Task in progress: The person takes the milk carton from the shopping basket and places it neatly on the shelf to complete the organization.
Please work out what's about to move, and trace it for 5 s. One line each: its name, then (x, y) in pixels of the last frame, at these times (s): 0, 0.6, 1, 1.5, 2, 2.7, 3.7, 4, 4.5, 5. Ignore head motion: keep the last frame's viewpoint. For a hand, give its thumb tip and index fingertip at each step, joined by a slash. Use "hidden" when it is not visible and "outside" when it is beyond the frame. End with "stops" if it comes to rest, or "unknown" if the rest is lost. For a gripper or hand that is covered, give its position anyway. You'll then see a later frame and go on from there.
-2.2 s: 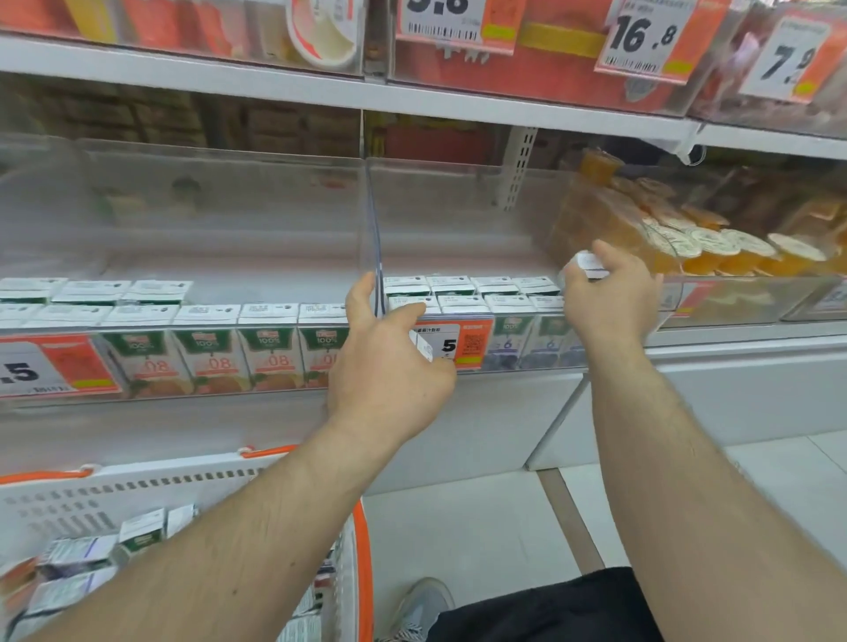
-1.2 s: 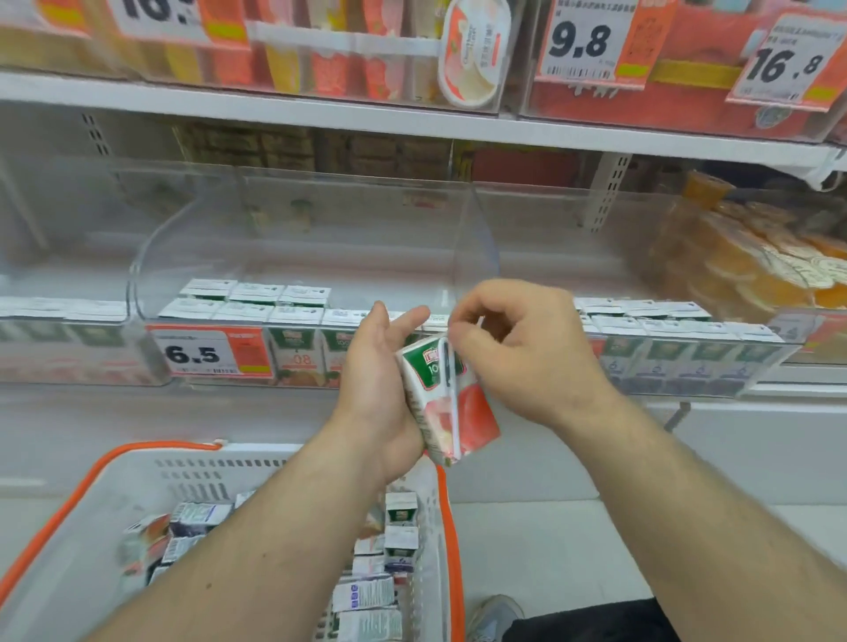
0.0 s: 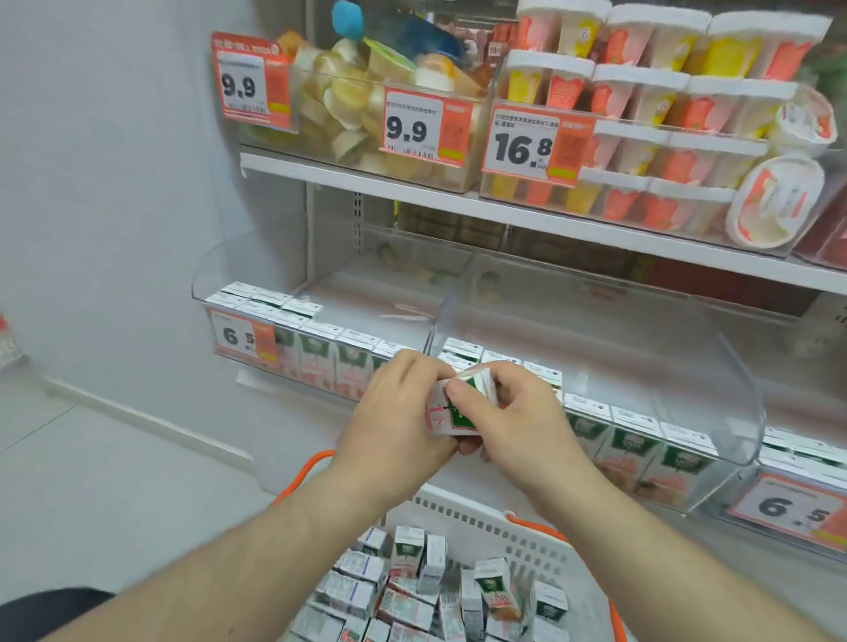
pink peach juice carton: (459, 402) (343, 313) (332, 317) stops
pink peach juice carton: (408, 549) (408, 549) (408, 549) (408, 549) (408, 549) (407, 544) (480, 525) (539, 572) (673, 590) (795, 531)
purple grape juice carton: (433, 563) (433, 563) (433, 563) (433, 563) (433, 563) (434, 549) (573, 568) (656, 576) (745, 549) outside
left hand: (461, 432)/(457, 383) (308, 324)/(318, 324) (301, 323)/(306, 328) (354, 391)/(359, 397) (344, 509)/(350, 517) (396, 550)/(393, 525) (487, 482)/(500, 500) (585, 524)/(600, 537) (760, 583)/(735, 567) outside
right hand: (451, 381)/(455, 392) (324, 303)/(341, 309) (318, 279)/(336, 317) (329, 298)/(336, 304) (419, 484)/(419, 505) (413, 563)/(422, 562) (602, 548)/(586, 560) (710, 575)/(657, 563) (789, 535)/(744, 512) outside

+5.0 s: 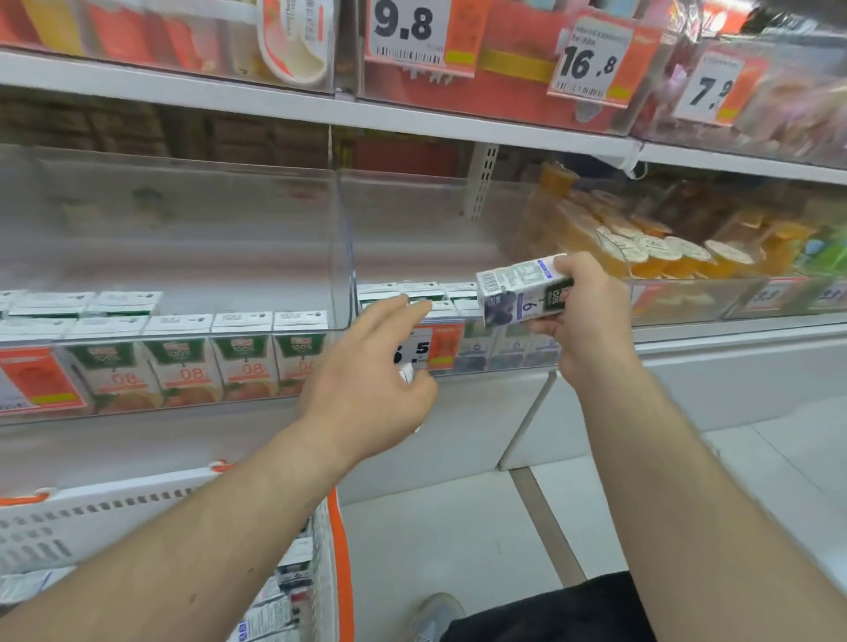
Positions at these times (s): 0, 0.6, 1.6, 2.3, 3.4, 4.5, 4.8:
pink peach juice carton: (405, 375) (426, 369) (411, 406) (336, 421) outside outside outside
purple grape juice carton: (524, 291) (586, 263) (564, 288) stops
left hand: (425, 367)/(427, 297) (439, 360)/(442, 295) (424, 337)/(434, 314) (296, 328)/(339, 351) outside outside outside
right hand: (555, 263)/(539, 273) (572, 254)/(611, 232) (603, 275)/(584, 264) (317, 391)/(321, 374) outside outside outside

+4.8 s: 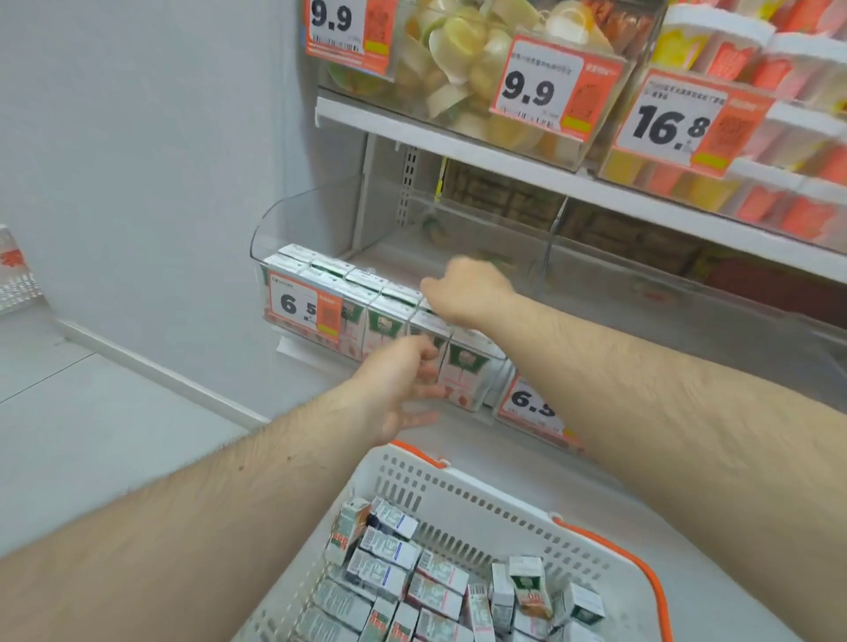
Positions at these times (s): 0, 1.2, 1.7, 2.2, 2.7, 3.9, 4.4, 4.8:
orange-and-green juice carton: (348, 529) hidden hidden (443, 519) (475, 478) (663, 555) (799, 574) outside
purple grape juice carton: (376, 574) (376, 574) (391, 588) (508, 560) (588, 506) (796, 546) outside outside
left hand: (433, 352)/(442, 354) (348, 548)/(378, 507) (343, 554)/(352, 526) (434, 561)/(435, 506) (485, 499)/(493, 455) (818, 523)/(761, 550) outside outside
right hand: (436, 272)/(443, 292) (412, 609)/(401, 579) (411, 635)/(410, 590) (536, 574)/(517, 543) (601, 526)/(612, 488) (832, 549)/(833, 512) outside outside

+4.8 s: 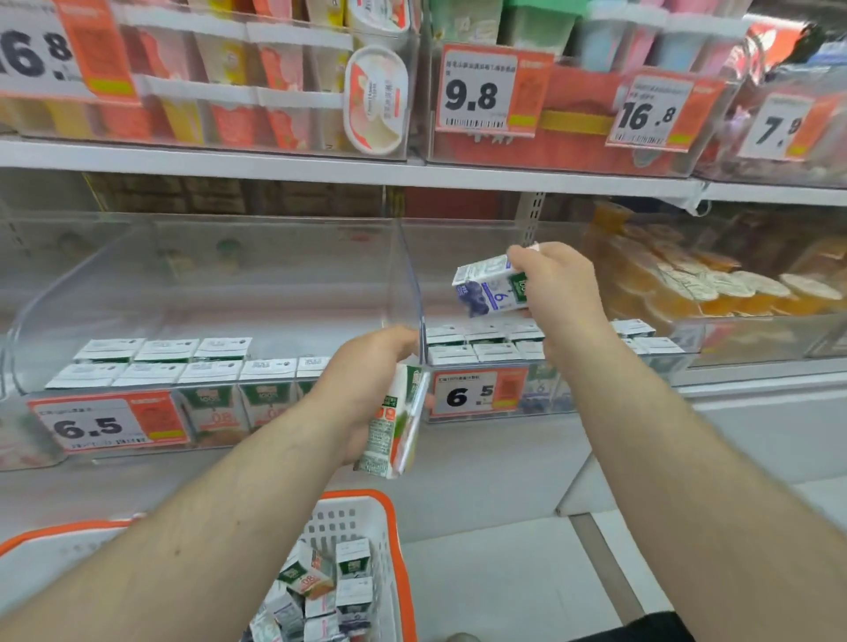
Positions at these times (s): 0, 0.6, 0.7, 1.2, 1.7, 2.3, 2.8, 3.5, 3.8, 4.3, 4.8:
orange-and-green juice carton: (394, 420) (386, 421) (386, 419) (366, 416) (249, 447) (198, 363) (289, 330) (280, 346) stops
purple grape juice carton: (495, 283) (441, 318) stops
left hand: (427, 342)/(437, 354) (401, 322)/(424, 338) (398, 320)/(424, 339) (353, 312)/(395, 329) (215, 361)/(284, 385) (225, 396)/(212, 351) (225, 406)/(224, 371) (207, 407)/(221, 357) (145, 438)/(160, 391) (150, 605)/(173, 587) (270, 581)/(281, 546)
right hand: (508, 250)/(513, 266) (430, 322)/(432, 331) (438, 323)/(435, 328) (451, 283)/(442, 287) (226, 531)/(207, 421) (165, 344)/(190, 331) (282, 299)/(297, 325) (260, 307)/(283, 322) (227, 301)/(251, 327) (278, 557)/(293, 569) (340, 585)/(334, 571)

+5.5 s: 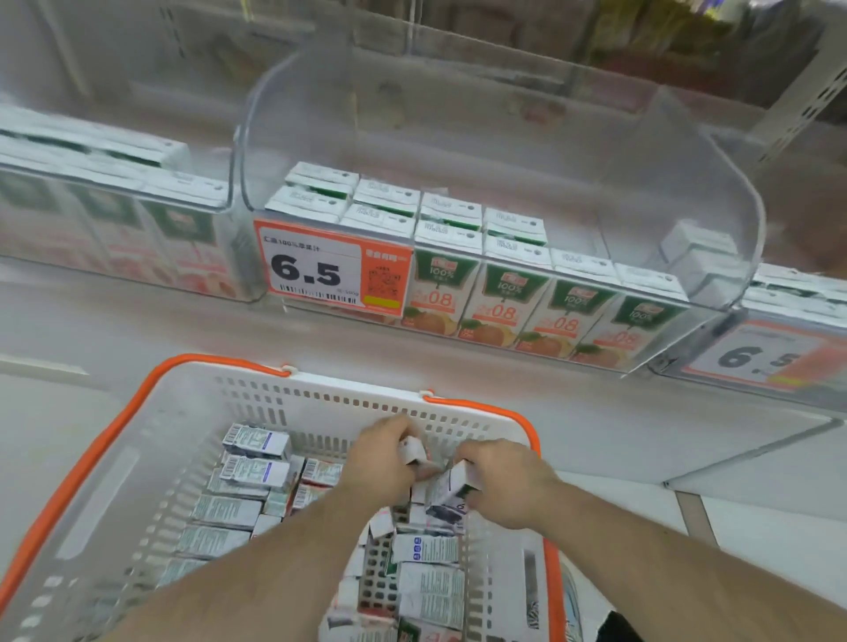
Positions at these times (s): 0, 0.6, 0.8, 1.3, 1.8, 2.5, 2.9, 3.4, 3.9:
orange-and-green juice carton: (413, 453) (379, 413) (391, 460) (619, 411) (709, 372) (686, 383) (659, 379) (606, 356) (612, 182)
purple grape juice carton: (453, 490) (502, 454) (575, 446) (766, 345) outside hidden hidden (790, 254) (790, 254)
left hand: (442, 467)/(420, 440) (385, 359)/(394, 344) (430, 392)/(450, 389) (715, 401)/(668, 373) (775, 320)/(764, 214) (819, 320)/(781, 234) (725, 262)/(733, 272) (574, 199)/(623, 253) (596, 232)/(651, 145)
right hand: (470, 489)/(453, 456) (523, 452)/(520, 399) (562, 444)/(558, 386) (765, 315)/(742, 286) outside (754, 231)/(720, 252) outside/(810, 234) (600, 344)/(617, 309) (673, 87)/(642, 142)

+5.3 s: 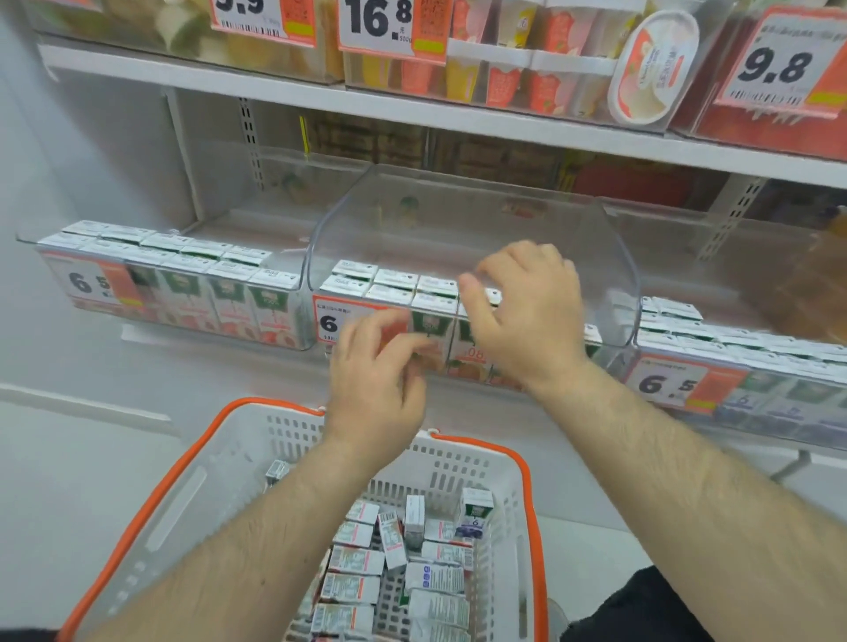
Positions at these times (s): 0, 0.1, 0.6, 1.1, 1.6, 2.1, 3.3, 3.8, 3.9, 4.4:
pink peach juice carton: hidden hidden outside outside (370, 544) (342, 456) (499, 460) (612, 421) (644, 404) (647, 402)
purple grape juice carton: (434, 578) (434, 578) (434, 578) (415, 578) (429, 552) (473, 463) (552, 383) (644, 348) (661, 326) (758, 299)
left hand: (407, 363)/(427, 343) (388, 404)/(404, 389) (350, 535)/(366, 535) outside/(362, 613) (365, 545)/(357, 538) (355, 409)/(364, 426) (547, 415)/(538, 379) (631, 377)/(611, 368) (665, 358)/(651, 344) (642, 349)/(649, 308)
right hand: (467, 272)/(482, 283) (416, 347)/(429, 369) (438, 522)/(442, 539) (399, 595)/(425, 553) (416, 522)/(426, 542) (461, 408)/(465, 452) (579, 338)/(524, 354) (647, 309)/(630, 298) (697, 292)/(665, 295) (799, 282)/(812, 269)

